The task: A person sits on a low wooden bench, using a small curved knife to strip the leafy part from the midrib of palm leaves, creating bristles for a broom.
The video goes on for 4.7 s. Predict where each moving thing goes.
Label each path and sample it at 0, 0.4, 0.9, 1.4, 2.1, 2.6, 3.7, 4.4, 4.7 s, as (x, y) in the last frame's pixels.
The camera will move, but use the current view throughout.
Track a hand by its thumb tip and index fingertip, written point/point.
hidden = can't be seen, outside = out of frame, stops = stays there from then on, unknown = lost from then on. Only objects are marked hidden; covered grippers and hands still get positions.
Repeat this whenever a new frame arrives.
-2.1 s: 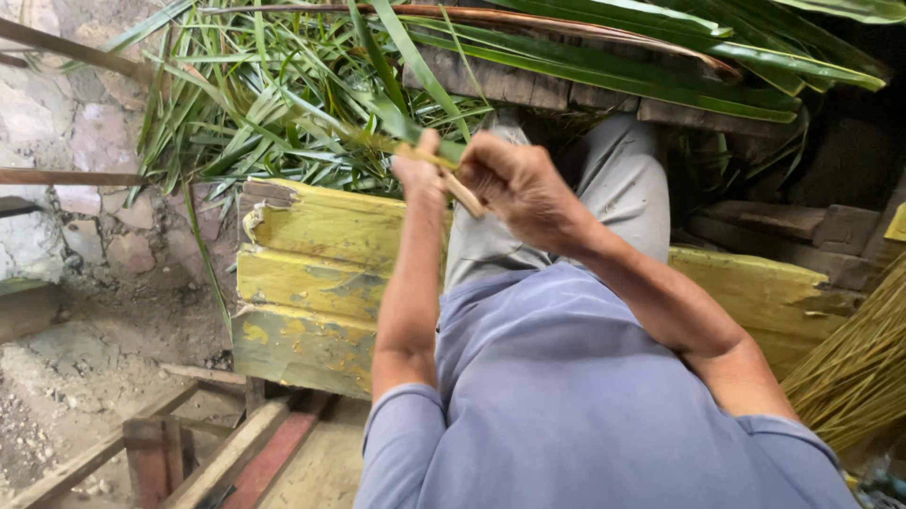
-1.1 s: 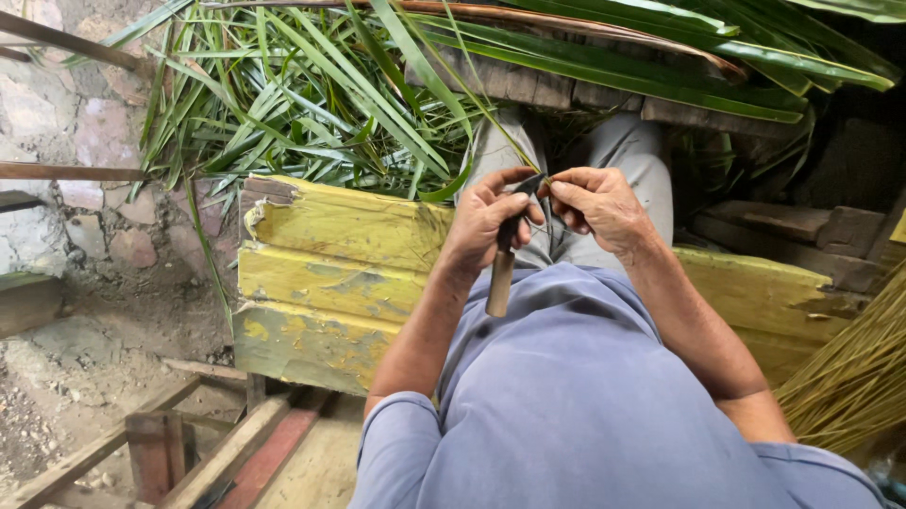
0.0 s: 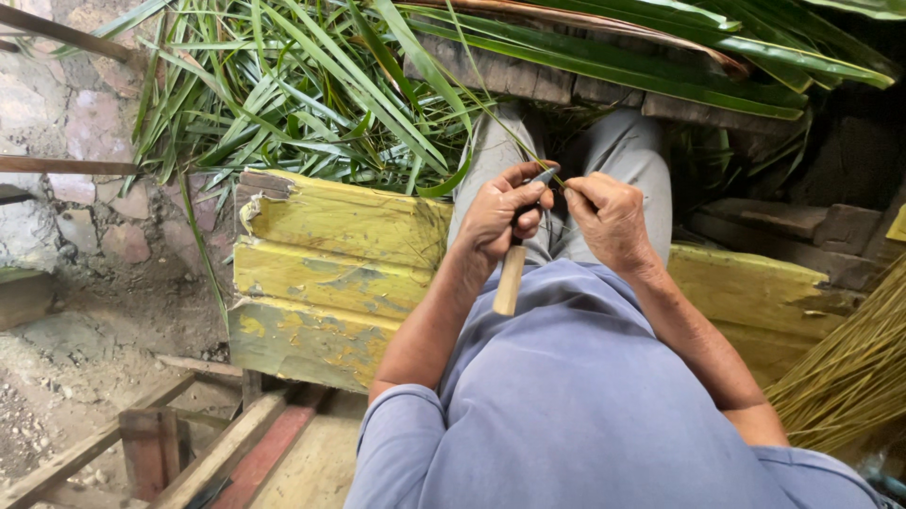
small knife with wooden handle: (517, 243) (499, 225) (429, 177) (516, 252) (521, 247) (498, 224) (455, 216) (485, 216) (459, 194)
thin yellow-green palm leaf midrib: (464, 85) (476, 103) (492, 145) (471, 93) (468, 90) (476, 99) (489, 101) (474, 130) (495, 152)
left hand: (543, 184)/(549, 166) (518, 164)/(521, 147) (430, 121)/(426, 110) (545, 197)/(549, 174) (550, 193)/(557, 174) (520, 167)/(523, 146) (460, 154)/(455, 153) (495, 165)/(494, 145) (458, 138)/(455, 125)
right hand: (568, 190)/(563, 187) (582, 209)/(578, 205) (654, 244)/(644, 245) (586, 202)/(580, 205) (571, 194)/(570, 188) (585, 213)/(582, 211) (611, 225)/(603, 228) (606, 237)/(598, 240) (633, 264)/(624, 264)

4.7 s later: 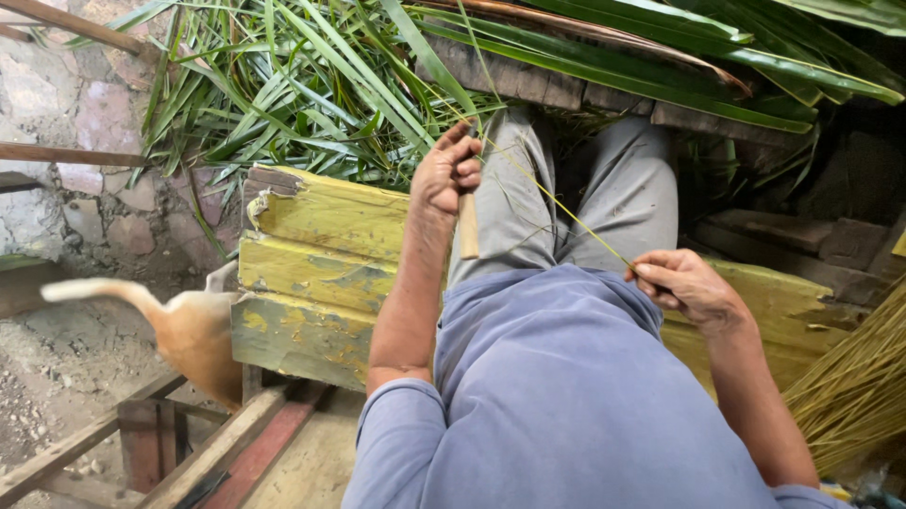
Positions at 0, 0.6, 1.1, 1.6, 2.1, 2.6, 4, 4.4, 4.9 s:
small knife with wooden handle: (466, 194) (442, 170) (430, 160) (339, 128) (503, 251) (488, 226) (524, 250) (491, 217) (424, 179)
thin yellow-green palm leaf midrib: (503, 153) (523, 177) (540, 190) (553, 213) (445, 108) (458, 125) (463, 88) (481, 120) (489, 160)
left hand: (467, 138)/(464, 124) (436, 122)/(432, 104) (432, 109)/(425, 93) (320, 81)/(317, 66) (521, 201)/(517, 180) (500, 175)/(496, 156) (543, 190)/(546, 170) (497, 157)/(497, 136) (414, 122)/(415, 106)
right hand: (638, 268)/(628, 268) (673, 305)/(662, 315) (698, 323)/(683, 334) (742, 337)/(725, 342) (578, 220)/(572, 218) (598, 240)/(589, 235) (579, 207)/(576, 206) (594, 235)/(589, 232) (636, 268)/(630, 276)

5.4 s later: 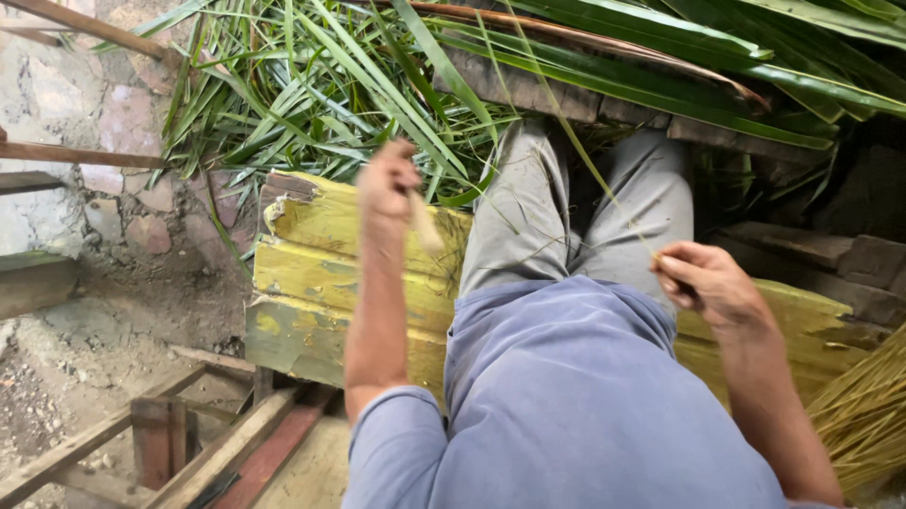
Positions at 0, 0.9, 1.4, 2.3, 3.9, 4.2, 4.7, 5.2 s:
small knife with wooden handle: (413, 198) (507, 232) (468, 203) (542, 267) (399, 200) (402, 202) (482, 231) (529, 256)
thin yellow-green palm leaf midrib: (566, 127) (503, 150) (516, 176) (496, 113) (825, 184) (741, 255) (722, 243) (639, 278)
left hand: (404, 149)/(411, 145) (512, 176)/(507, 157) (462, 149)/(463, 132) (575, 217)/(580, 191) (372, 150)/(368, 136) (379, 151)/(375, 137) (487, 179)/(477, 161) (553, 206)/(557, 185)
right hand: (661, 264)/(654, 268) (620, 255)/(614, 252) (658, 285)/(651, 296) (603, 222)/(598, 218) outside (781, 295)/(769, 301) (618, 202)/(618, 198) (600, 228)/(592, 224)

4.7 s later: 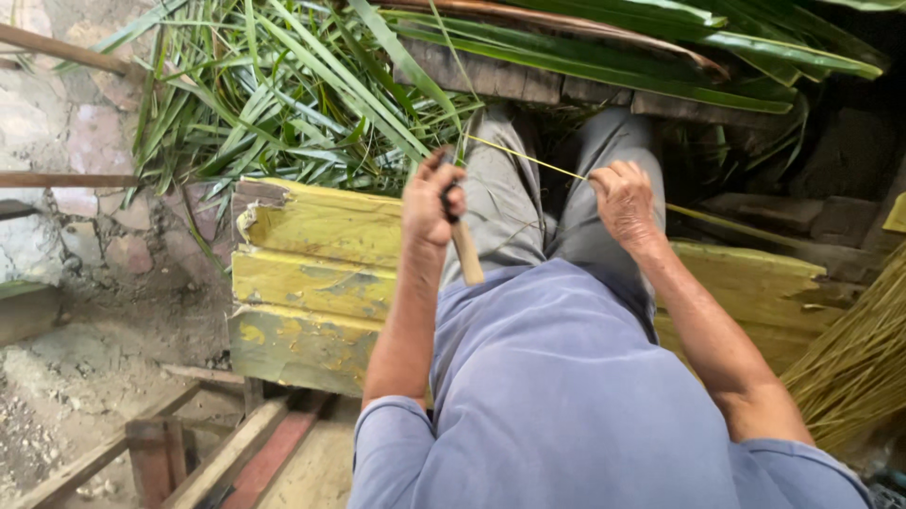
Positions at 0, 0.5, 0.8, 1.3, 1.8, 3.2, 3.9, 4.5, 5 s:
small knife with wooden handle: (456, 221) (505, 242) (506, 245) (504, 241) (483, 204) (451, 222) (473, 223) (516, 255) (403, 197)
thin yellow-green palm leaf midrib: (694, 213) (614, 255) (605, 252) (598, 254) (610, 265) (616, 247) (608, 261) (618, 259) (744, 301)
left hand: (457, 167)/(445, 150) (524, 189)/(526, 168) (529, 191)/(531, 170) (528, 189)/(532, 169) (484, 154)/(480, 133) (458, 157)/(452, 135) (483, 163)/(477, 139) (540, 201)/(542, 176) (390, 140)/(388, 126)
right hand: (590, 181)/(590, 178) (573, 207)/(564, 204) (566, 205)/(562, 201) (568, 215)/(567, 213) (582, 238)/(581, 235) (595, 223)/(593, 218) (579, 238)/(578, 232) (580, 228)/(579, 220) (658, 255)/(648, 248)

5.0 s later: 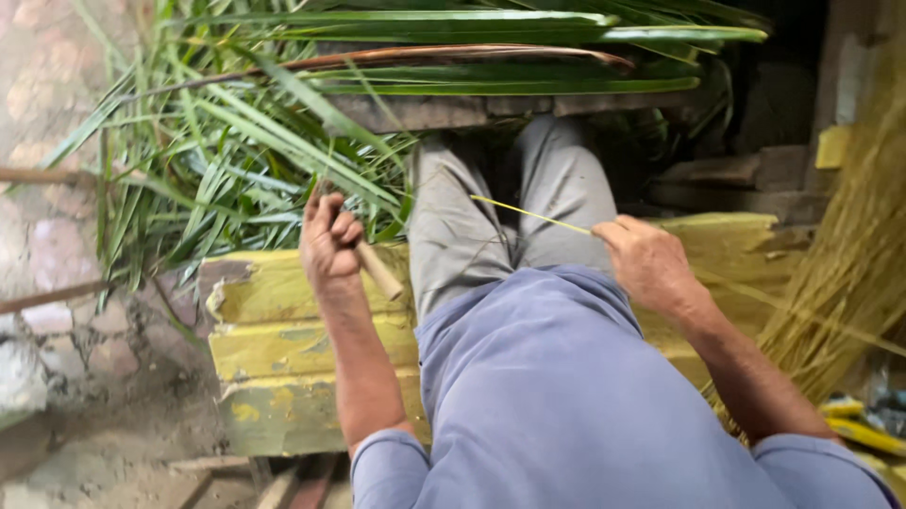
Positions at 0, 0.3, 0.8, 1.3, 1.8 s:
small knife with wooden handle: (357, 246) (372, 245) (390, 216) (421, 175) (420, 231)
thin yellow-green palm leaf midrib: (694, 271) (775, 216) (840, 301) hidden hidden
left hand: (331, 196)/(326, 184) (351, 198)/(348, 184) (388, 160)/(377, 159) (429, 122)/(425, 111) (414, 183)/(418, 175)
right hand: (606, 246)/(596, 241) (694, 223)/(695, 233) (833, 303)/(838, 313) (859, 361)/(860, 368) (698, 195)/(703, 180)

